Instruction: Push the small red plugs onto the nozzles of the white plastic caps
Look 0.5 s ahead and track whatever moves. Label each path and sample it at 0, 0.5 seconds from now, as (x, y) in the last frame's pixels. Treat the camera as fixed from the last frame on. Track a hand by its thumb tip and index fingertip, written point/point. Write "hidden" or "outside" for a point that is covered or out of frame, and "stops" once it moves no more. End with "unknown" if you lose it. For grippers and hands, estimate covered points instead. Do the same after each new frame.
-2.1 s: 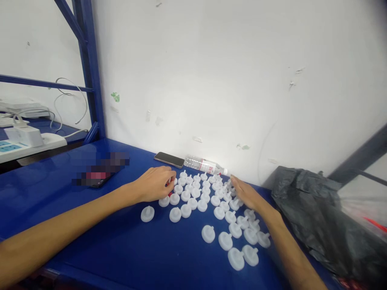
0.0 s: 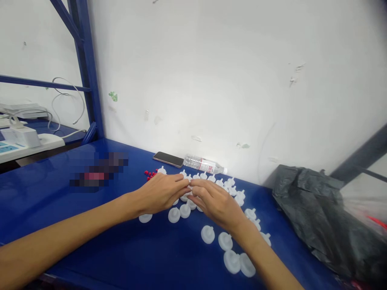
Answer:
white plastic cap with nozzle: (190, 192) (253, 171)
left hand: (188, 188)/(181, 194) (176, 175)/(166, 183)
right hand: (190, 194)/(188, 195) (245, 167)/(242, 161)

